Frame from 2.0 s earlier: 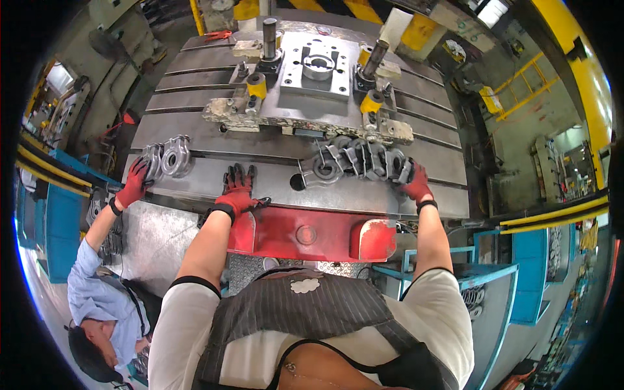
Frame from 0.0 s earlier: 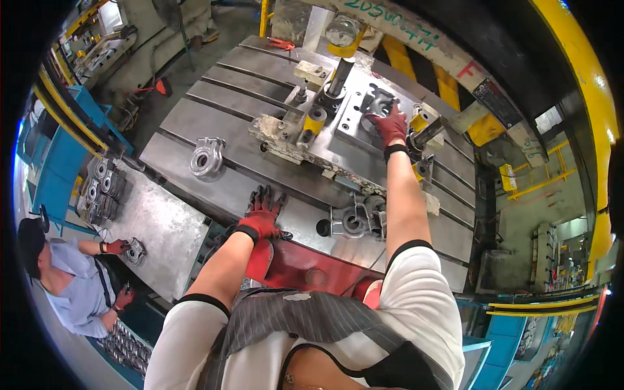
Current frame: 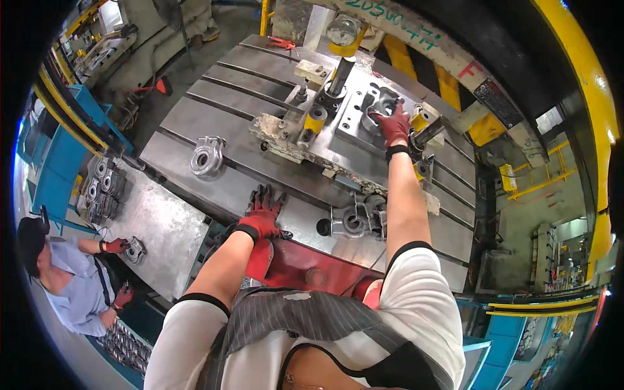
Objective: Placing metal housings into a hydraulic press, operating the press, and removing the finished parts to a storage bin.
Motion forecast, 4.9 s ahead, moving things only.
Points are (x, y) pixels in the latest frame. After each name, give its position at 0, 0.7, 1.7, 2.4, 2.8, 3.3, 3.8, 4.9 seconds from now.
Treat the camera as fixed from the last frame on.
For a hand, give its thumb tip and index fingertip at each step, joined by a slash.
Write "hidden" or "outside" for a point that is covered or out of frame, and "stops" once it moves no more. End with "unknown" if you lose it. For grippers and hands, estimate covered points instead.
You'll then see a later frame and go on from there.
stamped metal housing: (381, 109) (376, 111) (373, 112) (373, 112) (373, 112) (373, 112) (373, 112) (337, 165)
left hand: (279, 236)/(279, 200) (278, 237)/(277, 201) (241, 195)/(243, 182) (229, 247)/(228, 240) (229, 252)/(226, 238) (208, 237)/(200, 228) (353, 141)/(342, 112) (316, 132)/(350, 135)
right hand: (370, 113)/(401, 102) (358, 117)/(380, 105) (430, 266)/(428, 258) (370, 292)/(368, 284) (369, 291)/(367, 284) (404, 292)/(403, 285) (375, 282)/(375, 275) (386, 279)/(377, 280)

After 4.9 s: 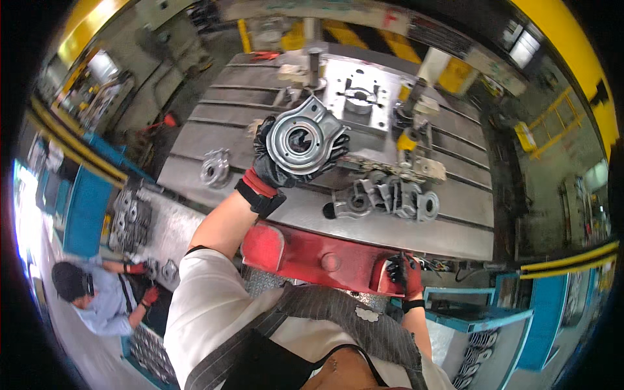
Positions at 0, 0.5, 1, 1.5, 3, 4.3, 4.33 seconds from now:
stamped metal housing: (302, 139) (188, 168) (191, 163) (189, 171) stops
stamped metal housing: (426, 206) (426, 206) (426, 206) (429, 207) (361, 97) stops
left hand: (284, 119)/(315, 113) (202, 173)/(180, 163) (195, 163)/(183, 157) (276, 217)/(275, 198) (284, 225)/(281, 202) (262, 243)/(267, 235) (262, 243)/(266, 235)
right hand: (403, 256)/(395, 258) (411, 253)/(400, 256) (409, 260)/(408, 255) (425, 225)/(435, 207) (350, 107)/(368, 91) unknown

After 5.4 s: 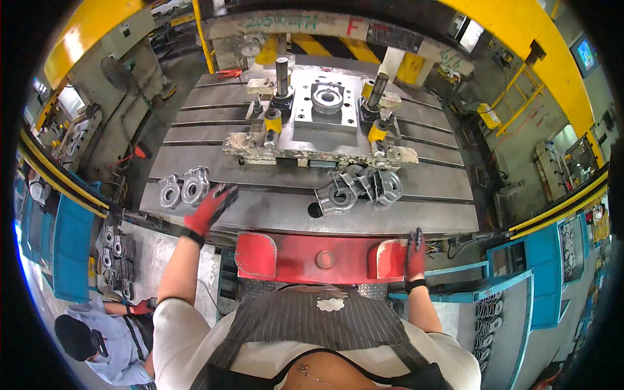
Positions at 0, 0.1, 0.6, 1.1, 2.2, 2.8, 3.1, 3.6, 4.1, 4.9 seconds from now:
stamped metal housing: (328, 97) (328, 97) (327, 96) (321, 98) (166, 184) stops
stamped metal housing: (388, 186) (388, 186) (388, 186) (388, 186) (388, 186) (391, 187) (390, 186) (362, 112) (325, 99) (326, 98)
left hand: (228, 193)/(232, 187) (258, 164)/(258, 150) (341, 111)/(323, 85) (316, 95)/(323, 89) (181, 188)/(169, 178) (265, 213)/(258, 191) (286, 217)/(277, 190) (286, 222)/(279, 192) (291, 222)/(279, 193) (276, 209)/(269, 189)
right hand: (410, 240)/(418, 231) (400, 240)/(413, 229) (396, 245)/(411, 231) (395, 244)/(408, 231) (403, 242)/(410, 231) (393, 205)/(397, 185) (396, 193)/(399, 179) (360, 101)/(359, 104) (315, 97)/(333, 82) (393, 185)/(397, 172)

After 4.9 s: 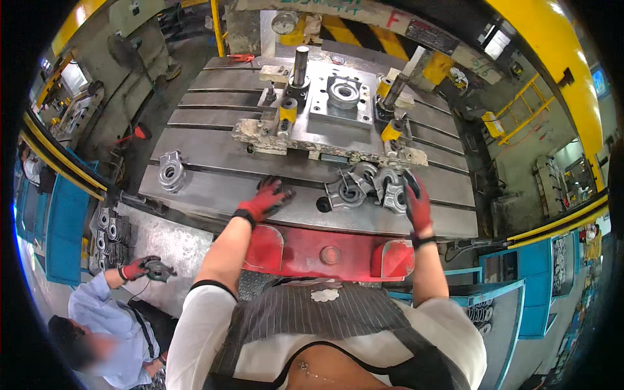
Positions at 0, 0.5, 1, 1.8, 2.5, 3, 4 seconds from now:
stamped metal housing: (343, 93) (343, 93) (343, 93) (343, 93) (344, 92) (346, 84) (201, 169)
left hand: (284, 200)/(278, 179) (244, 246)/(250, 242) (252, 245)/(256, 236) (228, 230)/(234, 228) (356, 107)/(339, 81) (359, 94)/(340, 71) (219, 179)/(207, 161)
right hand: (406, 187)/(410, 175) (401, 266)/(397, 262) (402, 263)/(398, 256) (422, 254)/(421, 245) (396, 244)/(410, 231) (393, 244)/(409, 231) (394, 239)/(408, 229)

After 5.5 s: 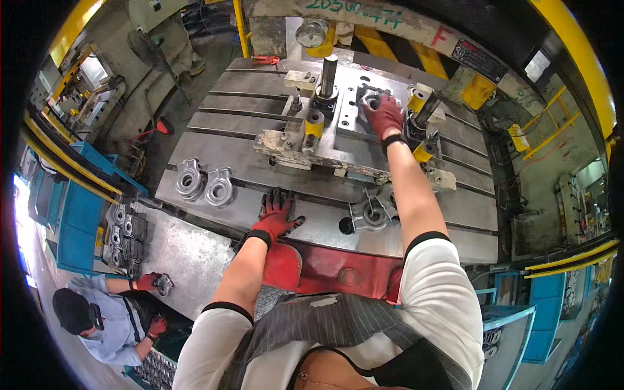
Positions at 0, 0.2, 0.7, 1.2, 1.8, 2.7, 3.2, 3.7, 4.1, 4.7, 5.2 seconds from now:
stamped metal housing: (372, 103) (374, 107) (376, 107) (376, 107) (376, 107) (376, 107) (377, 104) (381, 92) (338, 147) (217, 181) (220, 189)
right hand: (362, 106)/(384, 96) (362, 112)/(379, 100) (415, 186)/(427, 168) (414, 290)/(413, 282) (416, 278)/(412, 270) (421, 269)/(433, 256) (416, 272)/(430, 259) (416, 271)/(429, 258) (420, 268)/(429, 257) (421, 265)/(430, 255) (415, 232)/(423, 212)

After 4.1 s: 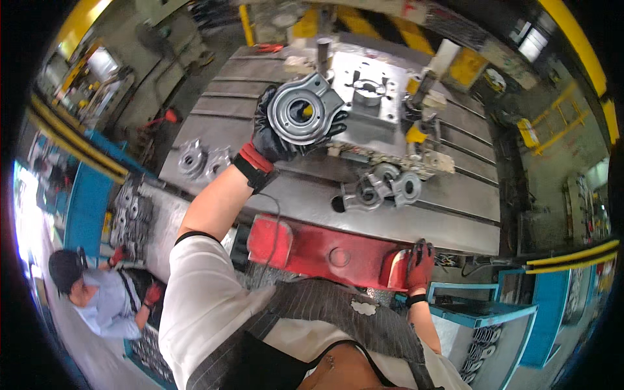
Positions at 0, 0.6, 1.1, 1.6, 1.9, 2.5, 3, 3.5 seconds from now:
stamped metal housing: (303, 111) (213, 159) (213, 166) stops
stamped metal housing: (407, 188) (407, 188) (407, 188) (402, 178) (404, 109) (370, 87) stops
stamped metal housing: (384, 178) (384, 178) (384, 178) (384, 178) (384, 178) (384, 178) (397, 184) (410, 190)
stamped metal housing: (362, 196) (362, 196) (362, 196) (362, 196) (362, 196) (362, 196) (362, 196) (382, 208)
left hand: (272, 86)/(322, 86) (233, 171)/(222, 148) unknown
right hand: (415, 252)/(425, 241) (417, 249)/(427, 239) (409, 214)/(418, 194) (399, 196)/(395, 183) (407, 97)/(399, 96) (358, 92)/(377, 80) (340, 184)/(339, 161) (372, 220)/(377, 193)

